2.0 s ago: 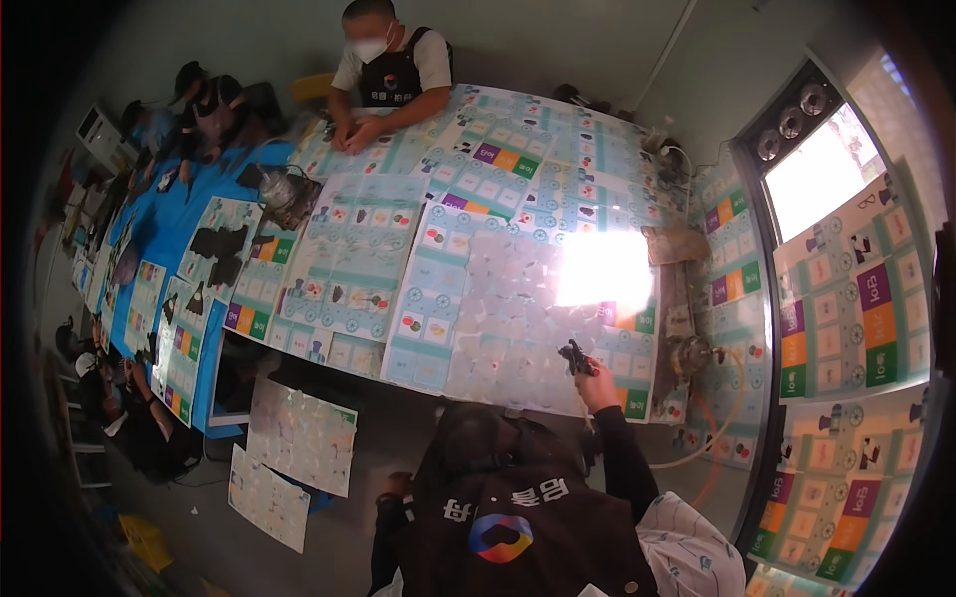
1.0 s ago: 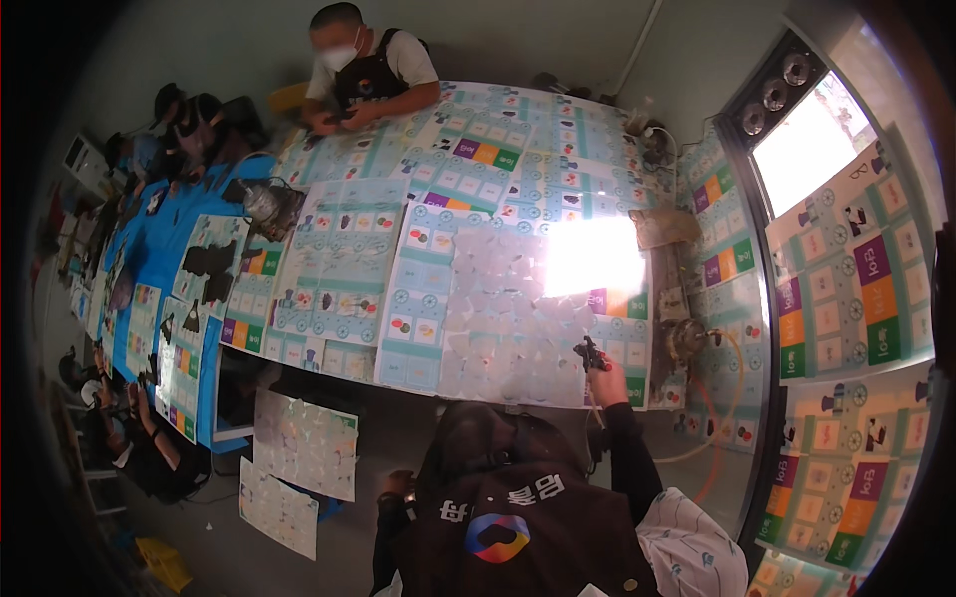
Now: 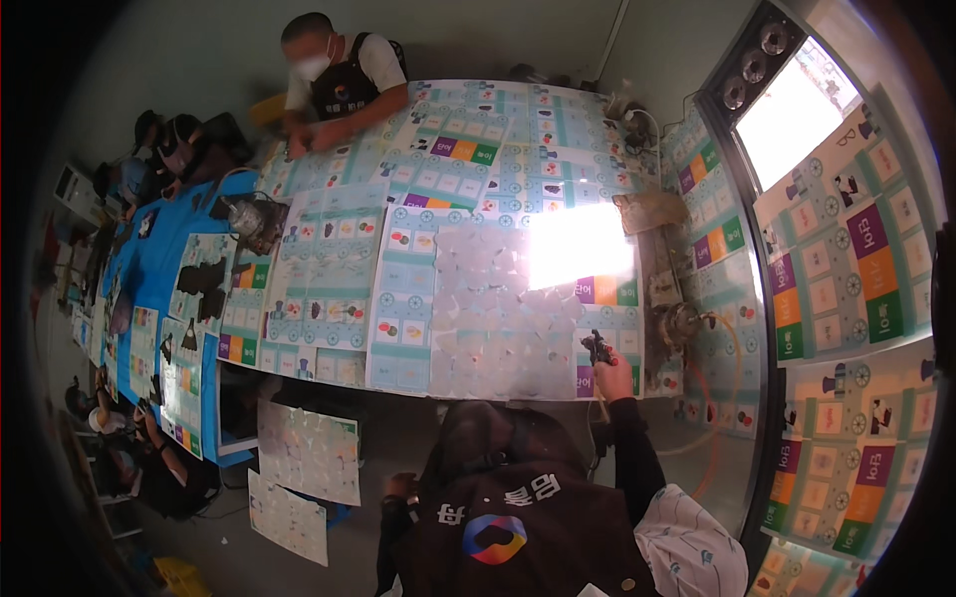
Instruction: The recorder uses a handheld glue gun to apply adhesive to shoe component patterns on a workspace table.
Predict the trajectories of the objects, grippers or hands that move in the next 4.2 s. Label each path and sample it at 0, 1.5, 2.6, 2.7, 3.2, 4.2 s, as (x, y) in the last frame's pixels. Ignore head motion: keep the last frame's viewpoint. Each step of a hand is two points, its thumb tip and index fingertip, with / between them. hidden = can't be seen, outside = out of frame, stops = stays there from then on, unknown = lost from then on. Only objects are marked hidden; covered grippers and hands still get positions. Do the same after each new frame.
black glue spray gun: (597, 349) (591, 326) (584, 322) (574, 319) stops
left hand: (417, 484)/(415, 475) (430, 494)/(426, 485) stops
right hand: (600, 366)/(597, 358) (596, 341)/(593, 337) (588, 333)/(587, 335) (580, 333)/(580, 333) stops

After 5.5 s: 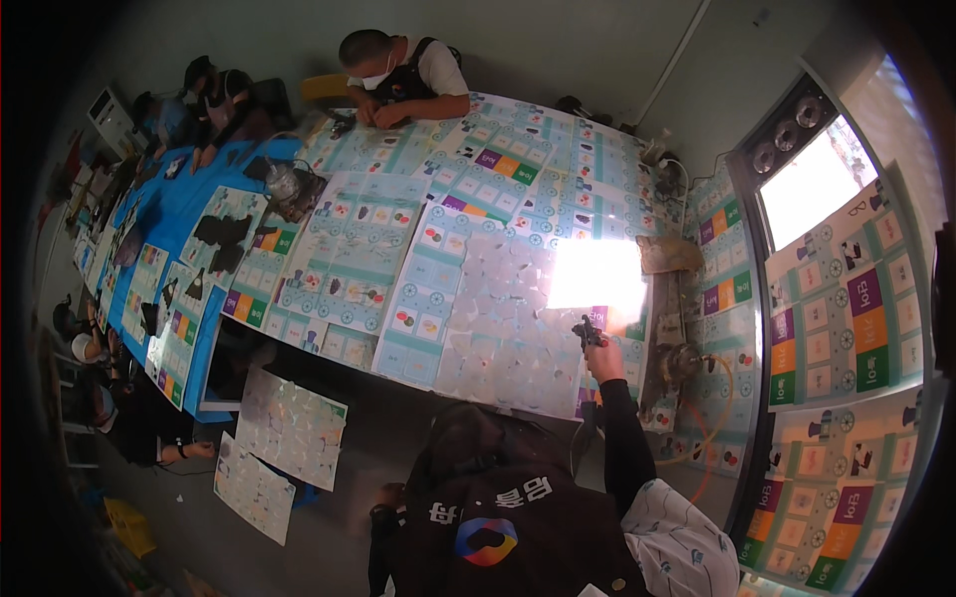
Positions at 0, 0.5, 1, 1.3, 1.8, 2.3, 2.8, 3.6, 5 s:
black glue spray gun: (589, 333) (587, 337) (565, 331) (562, 328) (563, 328) (566, 330) (560, 331) (557, 329) (565, 329)
right hand: (590, 345)/(589, 346) (592, 349)/(589, 349) (567, 344)/(565, 342) stops

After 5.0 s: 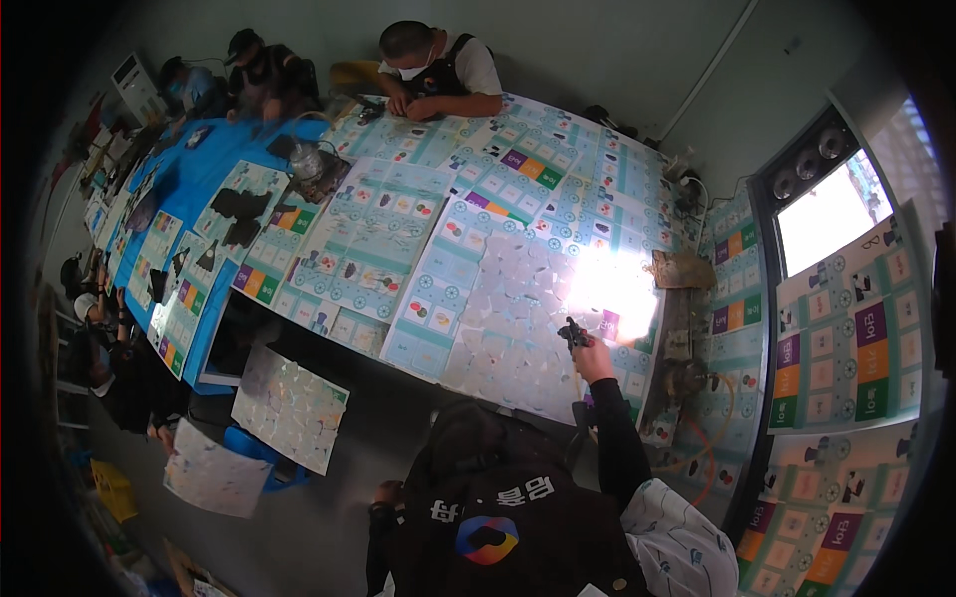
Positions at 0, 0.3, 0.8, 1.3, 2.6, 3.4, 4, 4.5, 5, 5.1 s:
black glue spray gun: (575, 334) (569, 334) (552, 324) (556, 328) (535, 309) (534, 310) (513, 312) (514, 304) stops
right hand: (576, 346)/(576, 348) (572, 345)/(571, 348) (557, 337)/(558, 338) (562, 338)/(563, 338) (541, 324)/(543, 328) (538, 323)/(540, 327) (523, 324)/(523, 327) (520, 316)/(523, 318) stops

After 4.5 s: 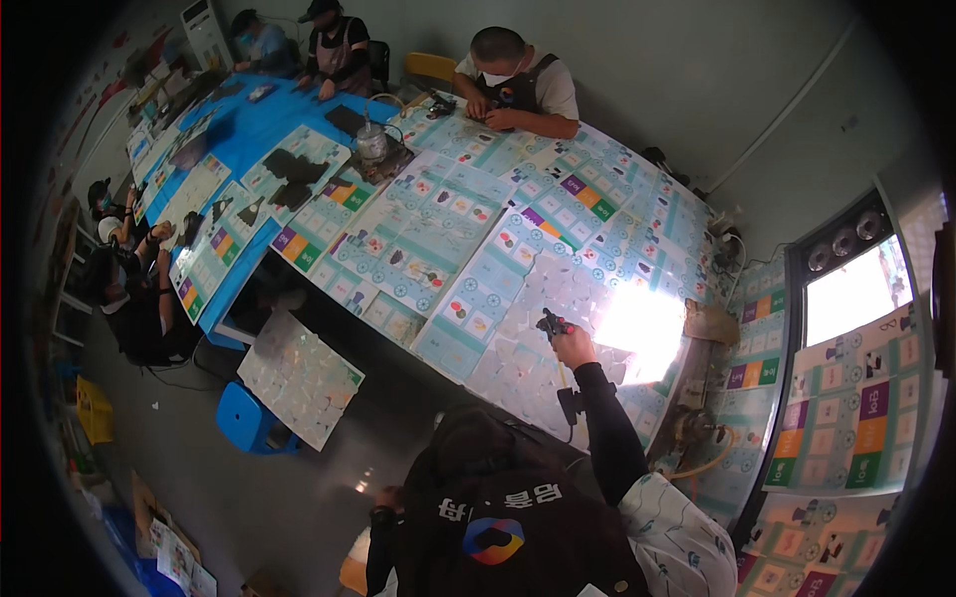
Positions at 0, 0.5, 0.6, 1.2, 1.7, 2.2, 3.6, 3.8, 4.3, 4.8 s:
black glue spray gun: (553, 324) (554, 325) (557, 324) (565, 312) (563, 315) (581, 320) (598, 335) (603, 334) (600, 337) (611, 337)
right hand: (556, 336)/(558, 339) (556, 341)/(559, 342) (557, 337)/(560, 340) (564, 324)/(565, 329) (565, 326)/(566, 330) (582, 332)/(579, 336) (600, 349)/(598, 353) (602, 347)/(599, 353) (603, 352)/(600, 357) (608, 352)/(606, 357)

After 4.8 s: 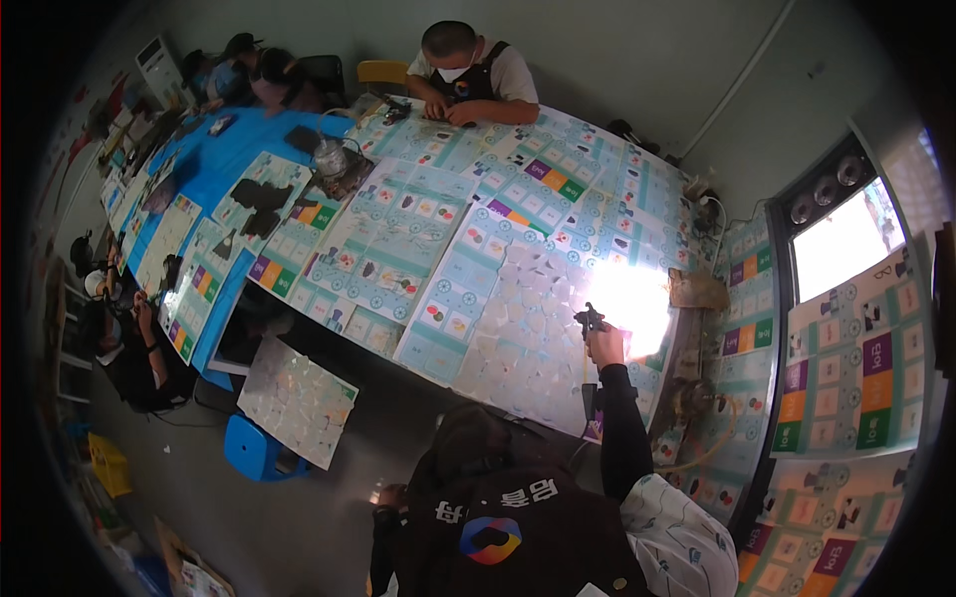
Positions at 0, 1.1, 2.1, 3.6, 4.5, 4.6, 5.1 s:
black glue spray gun: (592, 319) (594, 331) (622, 337) (635, 348) (645, 338) (645, 334) (636, 325)
left hand: (408, 498)/(406, 487) (406, 498)/(404, 487) (405, 491)/(402, 481) (403, 498)/(402, 485) (424, 504)/(423, 500) stops
right hand: (591, 335)/(590, 339) (596, 347)/(595, 352) (621, 352)/(617, 357) (636, 364)/(632, 367) (645, 354)/(642, 357) (644, 350)/(641, 354) (639, 340)/(635, 345)

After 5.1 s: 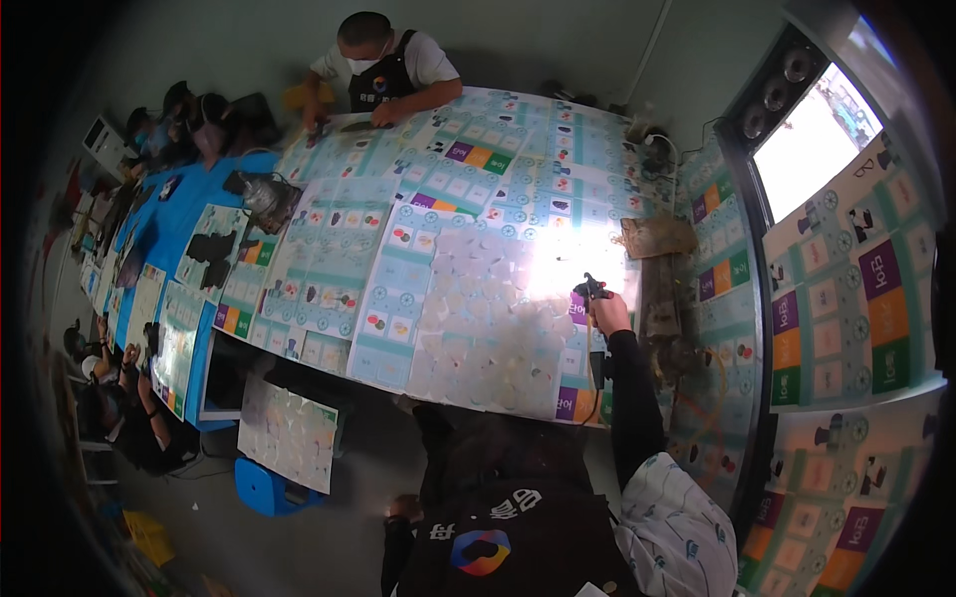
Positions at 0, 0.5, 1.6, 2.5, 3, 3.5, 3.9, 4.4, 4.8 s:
black glue spray gun: (592, 290) (595, 289) (580, 277) (574, 281) (565, 284) (550, 276) (555, 279) (550, 278) (545, 277)
left hand: (418, 509)/(418, 502) (412, 503)/(413, 497) (422, 506)/(420, 495) (422, 511)/(421, 500) (407, 518)/(405, 514) (385, 494)/(386, 492) (393, 505)/(391, 502) stops
right hand: (598, 306)/(595, 312) (600, 304)/(596, 311) (586, 291)/(582, 298) (581, 296)/(579, 303) (568, 299)/(566, 307) (556, 291)/(556, 299) (559, 294)/(559, 300) (556, 293)/(555, 299) (549, 290)/(549, 299)

